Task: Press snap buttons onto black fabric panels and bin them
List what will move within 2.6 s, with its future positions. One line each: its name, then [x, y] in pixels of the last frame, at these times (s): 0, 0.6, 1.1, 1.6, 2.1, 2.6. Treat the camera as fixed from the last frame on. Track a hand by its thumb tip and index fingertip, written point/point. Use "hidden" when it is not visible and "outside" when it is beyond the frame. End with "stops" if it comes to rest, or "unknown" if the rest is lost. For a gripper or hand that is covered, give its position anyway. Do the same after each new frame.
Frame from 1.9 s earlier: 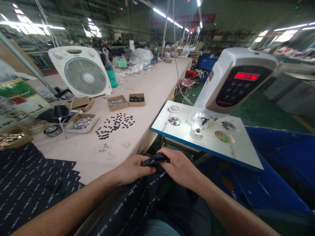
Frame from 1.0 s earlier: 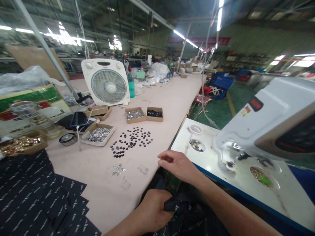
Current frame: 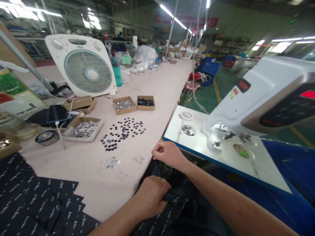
black printed fabric panel: [175, 208] outside outside outside outside outside
black snap button cap: [153, 153] [197, 221] outside hidden hidden hidden
left hand: [165, 201]/[168, 194] [189, 234]/[195, 228] outside outside [188, 233]/[192, 232] outside
right hand: [155, 153]/[154, 154] [200, 221]/[197, 215] outside/[204, 220] outside/[205, 228] outside/[191, 213] outside/[193, 214]

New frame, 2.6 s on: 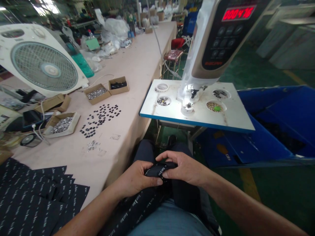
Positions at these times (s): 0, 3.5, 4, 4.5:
black printed fabric panel: [150, 193] hidden hidden [186, 143]
right hand: [163, 175]/[156, 161] [194, 100]/[196, 101] [195, 99]/[196, 99] [197, 101]/[192, 104]

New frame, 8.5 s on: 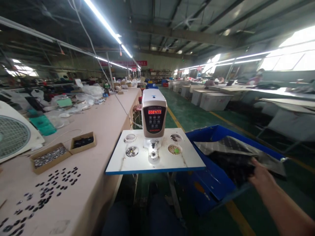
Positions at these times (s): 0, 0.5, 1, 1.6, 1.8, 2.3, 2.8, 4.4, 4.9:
black printed fabric panel: hidden hidden hidden outside outside outside outside outside [121, 217]

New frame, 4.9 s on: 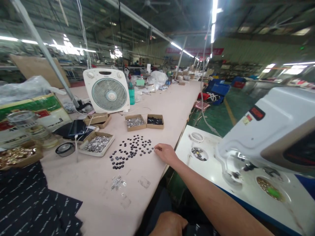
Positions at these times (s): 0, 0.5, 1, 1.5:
black printed fabric panel: [199, 228] outside outside outside
black snap button cap: [153, 149] [152, 147] [171, 186] outside
right hand: [156, 150]/[154, 150] [155, 146]/[153, 148] [194, 216]/[194, 210] outside

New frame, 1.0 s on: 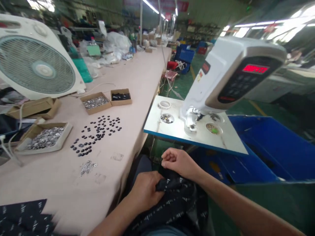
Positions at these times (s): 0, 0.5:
black printed fabric panel: [177, 200] outside
black snap button cap: [142, 150] [186, 207]
left hand: [159, 191]/[162, 190] [171, 221]/[183, 214]
right hand: [162, 164]/[162, 160] [188, 208]/[184, 195]

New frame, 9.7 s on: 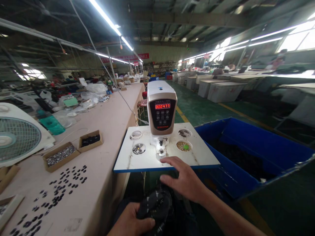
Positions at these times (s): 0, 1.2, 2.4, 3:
black printed fabric panel: [157, 210] [161, 180] stops
left hand: [157, 223]/[152, 226] [163, 152]/[163, 153] [160, 150]/[158, 150] [159, 151]/[156, 150]
right hand: [161, 175]/[159, 161] [164, 149]/[168, 154] [163, 146]/[163, 149] [164, 145]/[163, 146]

